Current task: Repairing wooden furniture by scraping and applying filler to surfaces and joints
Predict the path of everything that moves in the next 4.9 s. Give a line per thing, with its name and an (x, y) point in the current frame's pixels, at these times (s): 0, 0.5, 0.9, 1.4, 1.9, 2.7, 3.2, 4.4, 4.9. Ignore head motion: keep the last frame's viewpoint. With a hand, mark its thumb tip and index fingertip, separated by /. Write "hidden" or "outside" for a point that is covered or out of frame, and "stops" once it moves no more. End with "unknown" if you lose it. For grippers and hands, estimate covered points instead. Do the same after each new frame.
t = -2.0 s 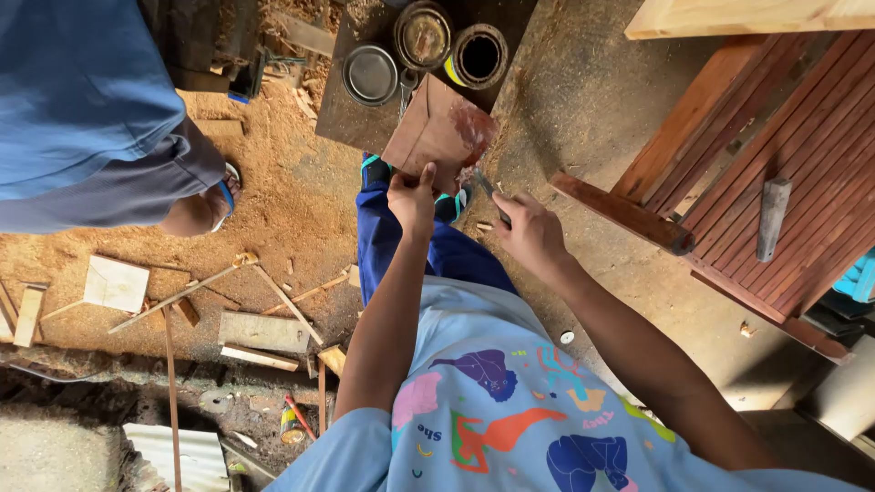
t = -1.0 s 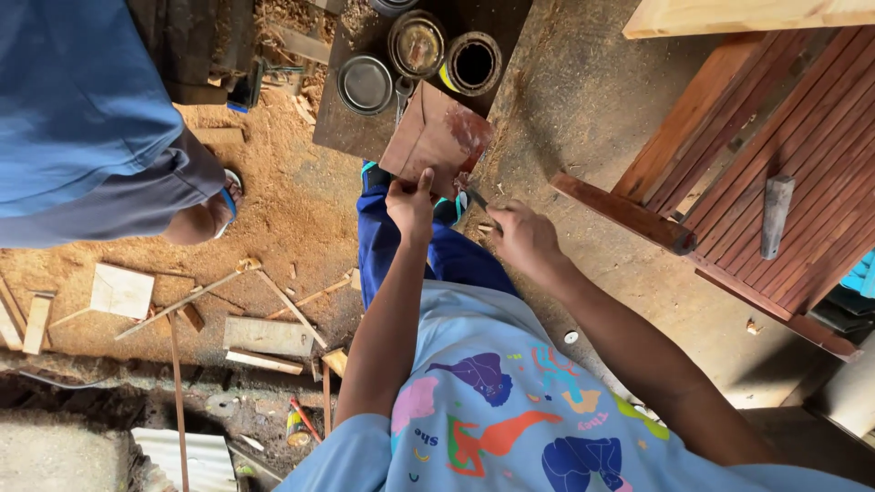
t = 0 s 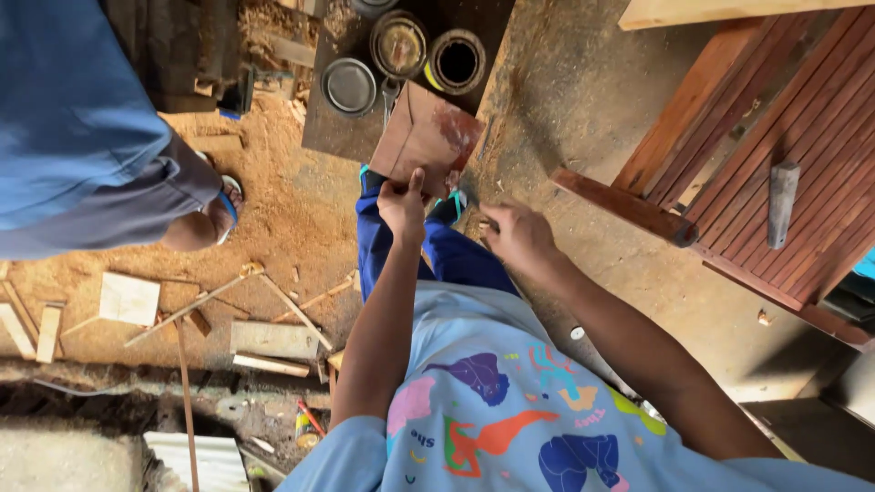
dark-handled chisel: (484, 212) (473, 217) (474, 210) (517, 212) (494, 199) (509, 202) (480, 213) (482, 204) (478, 223)
left hand: (420, 167)/(411, 179) (420, 170)/(413, 183) (418, 171)/(412, 183) (418, 163)/(416, 166) (405, 168)/(411, 180) (409, 163)/(408, 173) (409, 180)/(404, 186) (421, 185)/(413, 195) (423, 185)/(412, 195)
right hand: (489, 231)/(478, 208) (477, 234)/(467, 217) (479, 227)/(471, 204) (516, 220)/(508, 194) (498, 213)/(487, 189) (515, 220)/(506, 192) (486, 233)/(474, 209) (484, 223)/(475, 203) (479, 235)/(472, 218)

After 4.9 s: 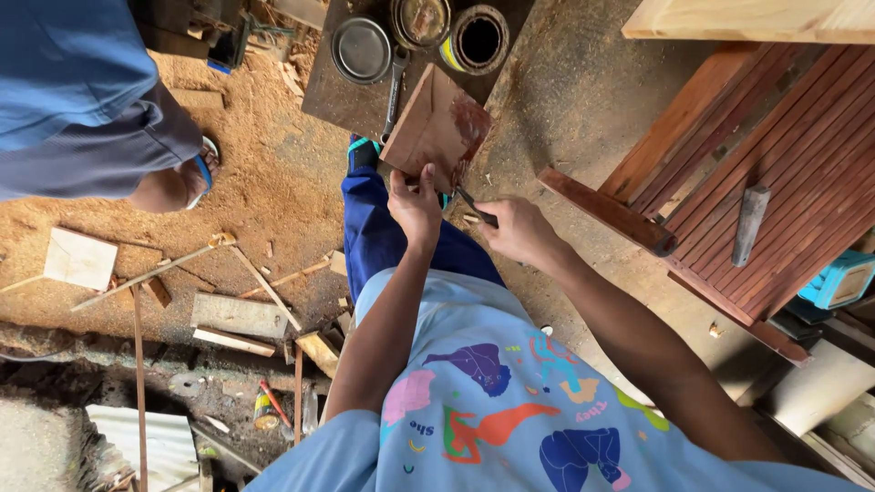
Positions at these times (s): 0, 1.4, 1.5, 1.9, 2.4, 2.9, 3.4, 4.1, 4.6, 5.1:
square wooden board smeared with filler: (436, 126) (438, 127) (438, 125) (437, 125) (460, 155) (486, 161) (517, 160) (498, 49) (521, 41) (531, 61)
dark-handled chisel: (481, 212) (495, 195) (494, 192) (523, 213) (520, 219) (562, 273) (618, 338) (562, 275) (559, 266) (550, 287)
left hand: (427, 166)/(414, 176) (426, 167)/(415, 174) (427, 166)/(416, 174) (424, 164)/(413, 169) (439, 172)/(439, 178) (458, 193)/(453, 199) (468, 180)/(441, 138) (434, 103)/(380, 46) (448, 114)/(410, 59) (449, 141)/(418, 101)
right hand: (481, 224)/(475, 206) (493, 215)/(482, 194) (492, 214)/(480, 192) (520, 220)/(510, 193) (522, 234)/(513, 214) (562, 292)/(554, 270) (611, 333)/(600, 290) (549, 282)/(542, 232) (553, 285)/(547, 240) (547, 305)/(538, 261)

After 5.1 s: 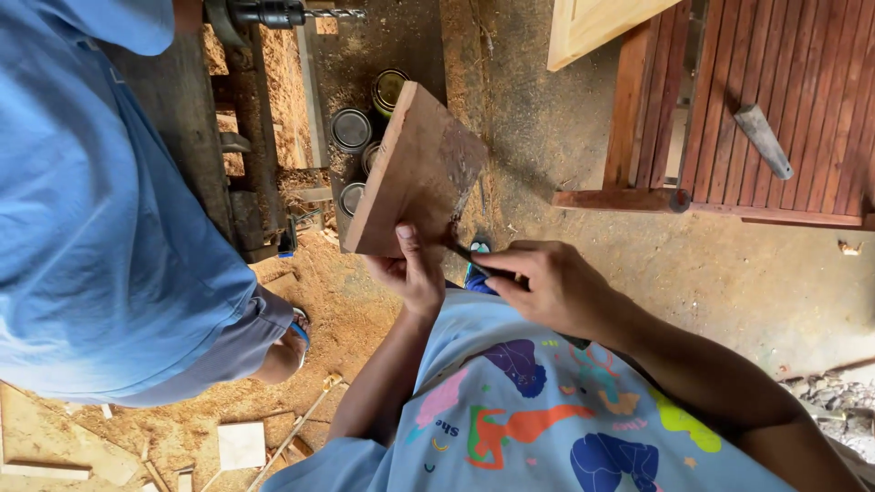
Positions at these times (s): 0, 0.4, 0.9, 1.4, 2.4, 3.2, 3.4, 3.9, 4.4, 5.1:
dark-handled chisel: (489, 268) (496, 272) (506, 263) (503, 262) (493, 251) (504, 253) (506, 246) (493, 244) (501, 239) (507, 254)
left hand: (404, 226)/(379, 217) (409, 232)/(382, 223) (403, 236)/(367, 223) (402, 238)/(360, 232) (378, 185)/(374, 185) (355, 182)/(357, 185) (372, 186)/(376, 187) (376, 189)/(381, 191) (372, 181)/(377, 184) (357, 176)/(366, 181)
right hand: (494, 278)/(475, 258) (497, 282)/(473, 258) (501, 266)/(477, 237) (499, 267)/(473, 240) (491, 256)/(476, 235) (503, 261)/(494, 233) (499, 254)/(501, 225) (485, 240)/(481, 230) (496, 238)/(488, 222) (501, 257)/(496, 239)

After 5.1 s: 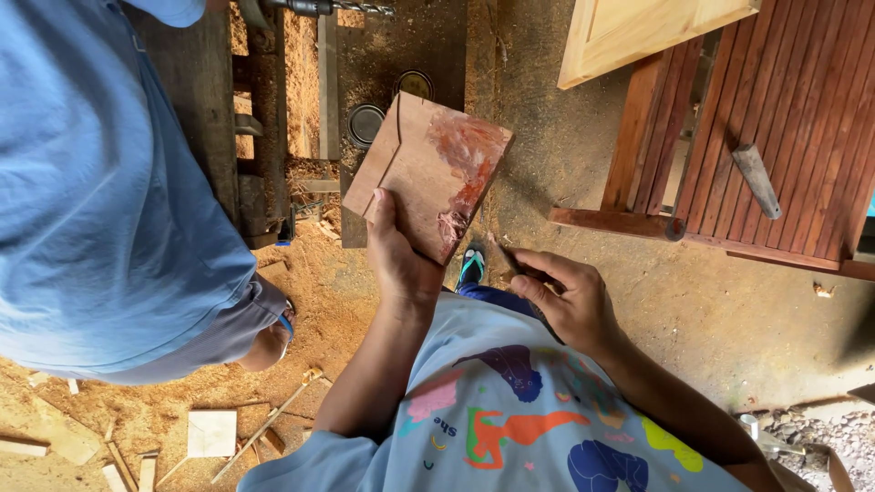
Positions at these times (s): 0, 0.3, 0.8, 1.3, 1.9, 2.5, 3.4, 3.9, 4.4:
square wooden board smeared with filler: (429, 171) (443, 181) (428, 163) (422, 177) (400, 168) (407, 176) (456, 188) (455, 191) (455, 195)
dark-handled chisel: (521, 273) (516, 253) (517, 260) (511, 258) (516, 235) (492, 267) (493, 264) (494, 268) (504, 261)
left hand: (378, 180)/(384, 184) (397, 183)/(404, 188) (366, 180)/(368, 180) (367, 192)/(370, 189) (348, 188)/(327, 177) (362, 186)/(342, 180) (410, 194)/(428, 198) stops
right hand: (515, 275)/(511, 257) (514, 258)/(510, 229) (513, 267)/(511, 243) (505, 255)/(504, 243) (521, 231)/(505, 208) (503, 269)/(482, 248) (499, 271)/(485, 253) (502, 278)/(490, 262) (508, 261)/(487, 248)

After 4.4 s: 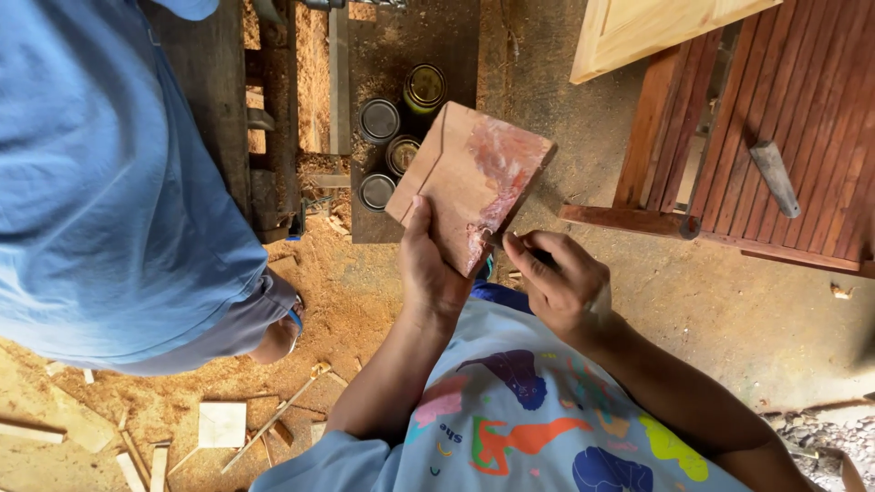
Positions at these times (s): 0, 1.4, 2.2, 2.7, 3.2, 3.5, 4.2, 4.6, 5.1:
square wooden board smeared with filler: (469, 182) (425, 253) (436, 213) stops
dark-handled chisel: (520, 250) (622, 302) hidden hidden hidden hidden (620, 281) (544, 190) (523, 163)
left hand: (422, 185)/(445, 189) (410, 263)/(399, 268) (406, 244)/(401, 255) unknown
right hand: (523, 250)/(502, 236) (610, 286)/(608, 281) (659, 370)/(655, 370) (712, 417)/(704, 419) (709, 428)/(698, 432) (685, 375)/(677, 383) (609, 276)/(605, 272) (538, 196)/(538, 185) (517, 169)/(522, 160)

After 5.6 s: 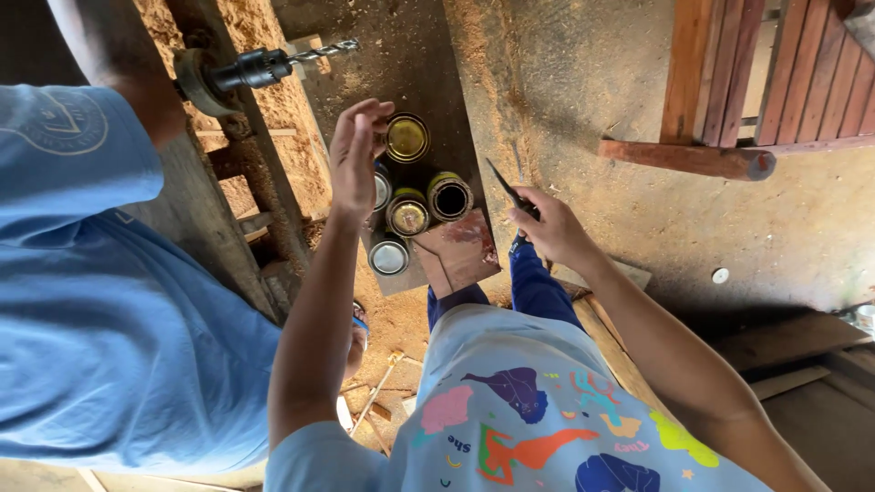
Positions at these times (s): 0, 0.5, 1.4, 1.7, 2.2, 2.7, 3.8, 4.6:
dark-handled chisel: (517, 197) (501, 173) (470, 134) (474, 128) (472, 119) (469, 117) (475, 143) (444, 166)
gold can lid: (405, 138) (405, 138) (405, 138) (405, 138) (405, 138) (413, 127) (379, 134) (392, 148)
left hand: (373, 120)/(383, 104) (318, 125)/(319, 103) (416, 165)/(370, 96) (405, 159)/(391, 79) (413, 158)/(397, 78) (415, 158)/(393, 80) (371, 149)/(376, 101) (383, 167)/(386, 122)
right hand: (511, 212)/(512, 194) (497, 188)/(498, 173) (477, 155)/(472, 129) (490, 150)/(480, 128) (486, 126)/(475, 118) (482, 122)/(469, 112) (496, 162)/(480, 135) (472, 181)/(441, 162)

